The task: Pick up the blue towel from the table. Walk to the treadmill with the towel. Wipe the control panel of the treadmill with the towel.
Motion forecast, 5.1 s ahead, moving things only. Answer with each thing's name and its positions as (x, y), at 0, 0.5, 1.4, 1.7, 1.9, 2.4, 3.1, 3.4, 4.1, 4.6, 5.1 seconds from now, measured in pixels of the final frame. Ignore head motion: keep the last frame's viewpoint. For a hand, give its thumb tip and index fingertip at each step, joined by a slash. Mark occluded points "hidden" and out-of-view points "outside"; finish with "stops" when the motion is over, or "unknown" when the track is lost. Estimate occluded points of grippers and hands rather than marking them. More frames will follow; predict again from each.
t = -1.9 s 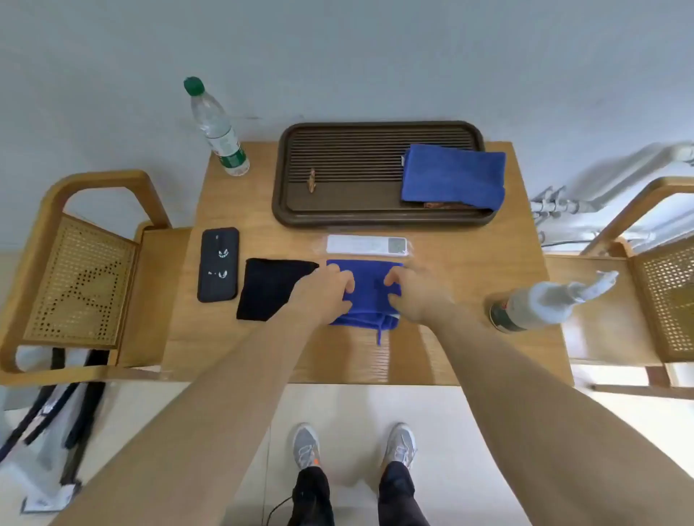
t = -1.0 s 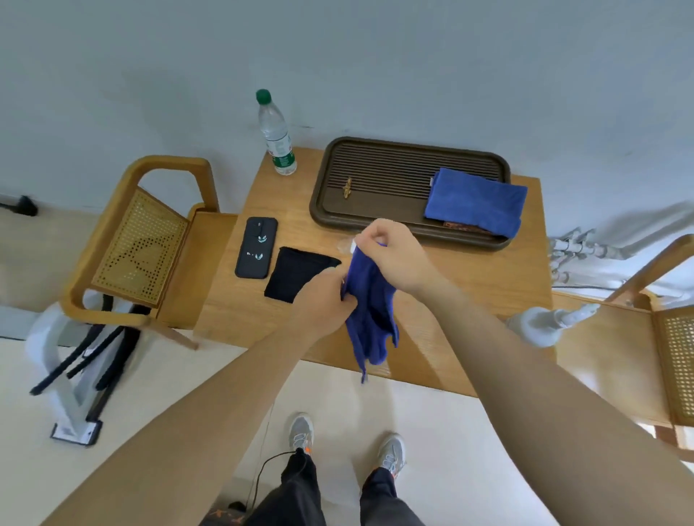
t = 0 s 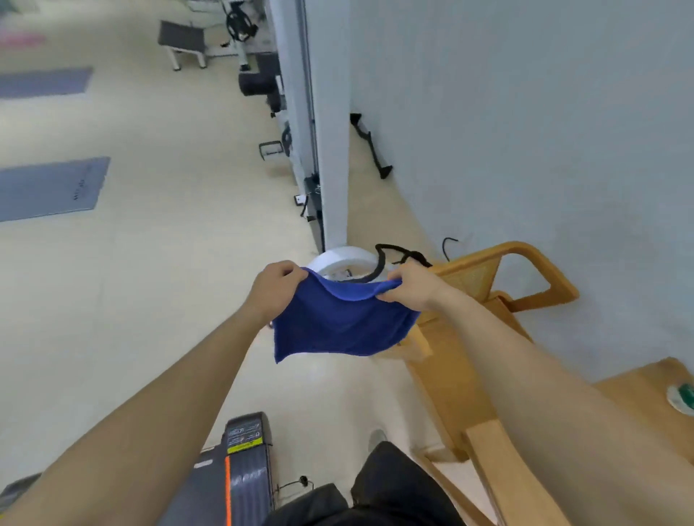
blue towel: (343, 317) (169, 263) outside outside outside hidden hidden hidden hidden hidden hidden
left hand: (299, 272)/(300, 287) (114, 267)/(121, 279) outside outside outside unknown
right hand: (384, 296)/(400, 299) (189, 227)/(201, 230) outside outside outside unknown

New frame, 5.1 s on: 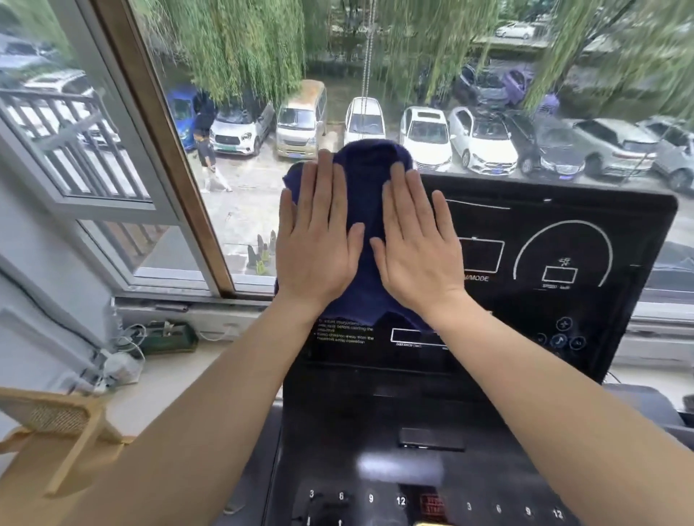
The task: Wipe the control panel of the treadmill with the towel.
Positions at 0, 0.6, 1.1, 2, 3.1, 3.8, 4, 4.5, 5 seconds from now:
blue towel: (365, 228) (473, 240) (577, 278) (556, 242) (351, 341) (551, 342) (526, 373) (386, 403) (445, 416)
left hand: (353, 218)/(328, 166) (465, 231)/(449, 175) (567, 271)/(598, 238) (552, 242)/(555, 186) (327, 357)/(313, 315) (541, 356)/(551, 312) (512, 395)/(526, 354) (336, 401)/(345, 389) (409, 394)/(410, 390)
right hand: (381, 230)/(398, 178) (488, 237)/(515, 184) (607, 268)/(651, 239) (553, 243)/(589, 194) (337, 352)/(330, 308) (548, 345)/(570, 306) (518, 384)/(537, 350) (382, 410)/(364, 383) (464, 399)/(450, 392)

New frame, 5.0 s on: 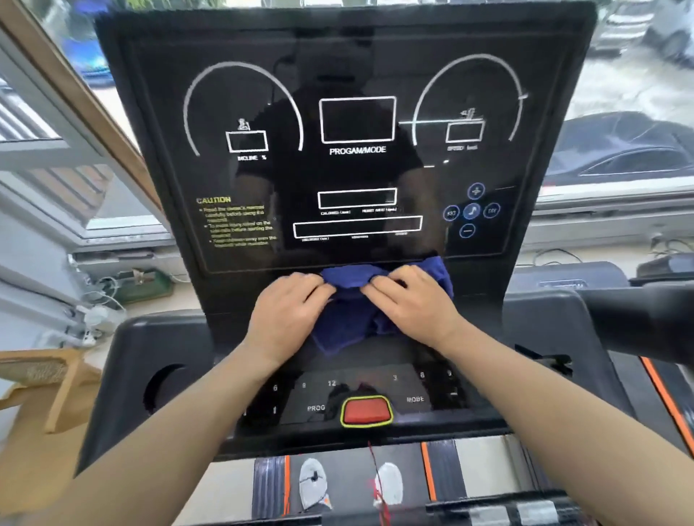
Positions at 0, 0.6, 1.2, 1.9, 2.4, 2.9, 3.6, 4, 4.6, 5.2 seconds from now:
blue towel: (363, 304) (413, 304) (243, 308) (467, 261) (462, 343) (463, 379) (459, 379) (374, 384) (266, 399) (257, 400)
left hand: (326, 289)/(327, 285) (384, 281)/(388, 283) (206, 297)/(203, 271) (483, 274)/(483, 220) (458, 354)/(455, 332) (463, 396)/(469, 354) (456, 392)/(463, 350) (369, 404)/(367, 357) (260, 411)/(252, 368) (248, 407)/(236, 363)
right hand: (381, 286)/(369, 281) (425, 272)/(421, 286) (250, 293)/(240, 280) (496, 275)/(506, 231) (472, 377)/(466, 346) (475, 414)/(473, 368) (470, 407)/(469, 361) (383, 413)/(373, 364) (270, 426)/(266, 373) (248, 420)/(247, 368)

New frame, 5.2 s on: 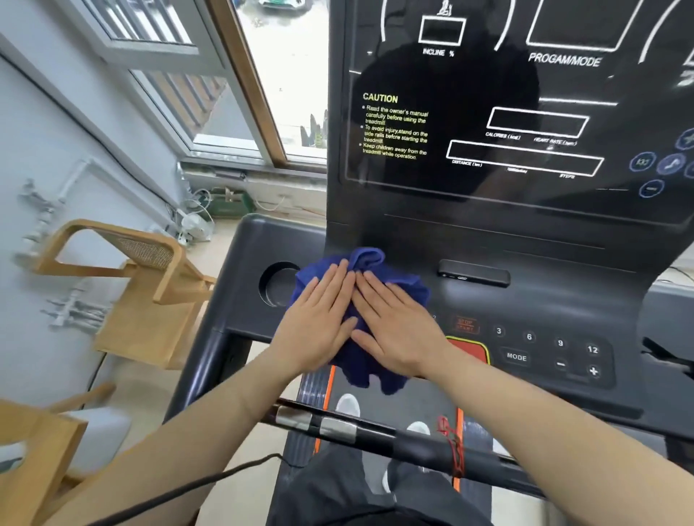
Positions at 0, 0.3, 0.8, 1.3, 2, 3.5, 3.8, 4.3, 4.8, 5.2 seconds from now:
blue towel: (360, 312) (360, 323) (536, 352) (559, 360) (351, 318) (360, 287) (420, 287) (519, 345) (393, 336) (534, 376)
left hand: (351, 315)/(345, 274) (355, 323)/(345, 284) (548, 377)/(540, 331) (567, 379)/(573, 334) (337, 345)/(335, 311) (355, 284)/(329, 252) (423, 287)/(408, 243) (510, 357)/(518, 315) (395, 344)/(388, 310) (536, 392)/(549, 377)
right hand: (352, 326)/(356, 281) (358, 339)/(361, 294) (556, 373)/(561, 335) (576, 380)/(585, 344) (345, 350)/(350, 303) (359, 279)/(347, 240) (445, 287)/(439, 244) (532, 370)/(538, 331) (406, 364)/(409, 315) (561, 419)/(566, 377)

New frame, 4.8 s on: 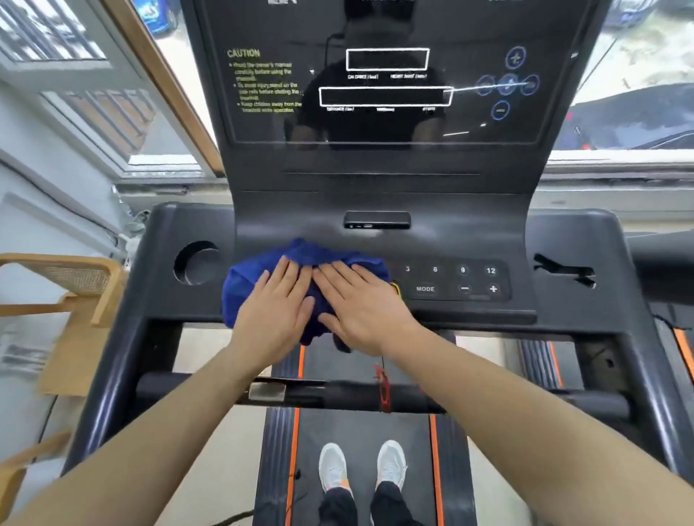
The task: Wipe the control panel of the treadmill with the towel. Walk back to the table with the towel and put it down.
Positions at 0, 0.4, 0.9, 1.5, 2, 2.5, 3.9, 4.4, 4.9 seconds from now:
blue towel: (308, 291) (442, 303) (330, 399) outside hidden hidden hidden outside outside
left hand: (308, 295)/(304, 269) (445, 317)/(456, 302) (319, 395)/(318, 361) outside unknown
right hand: (323, 313)/(322, 269) (467, 336)/(468, 298) (320, 394)/(319, 377) outside unknown

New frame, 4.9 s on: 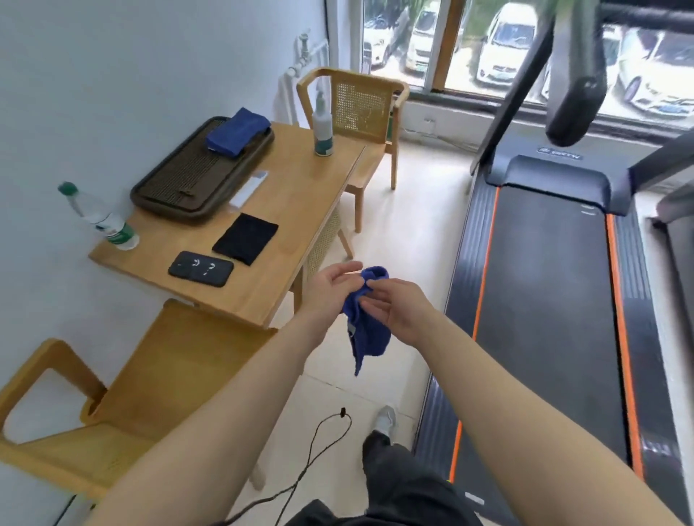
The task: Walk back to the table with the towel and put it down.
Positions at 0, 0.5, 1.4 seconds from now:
blue towel: (367, 318) (390, 203) (262, 112)
left hand: (361, 282)/(360, 268) (384, 191)/(404, 171) (245, 124)/(249, 115)
right hand: (368, 286)/(362, 286) (416, 193)/(421, 193) (277, 94)/(284, 100)

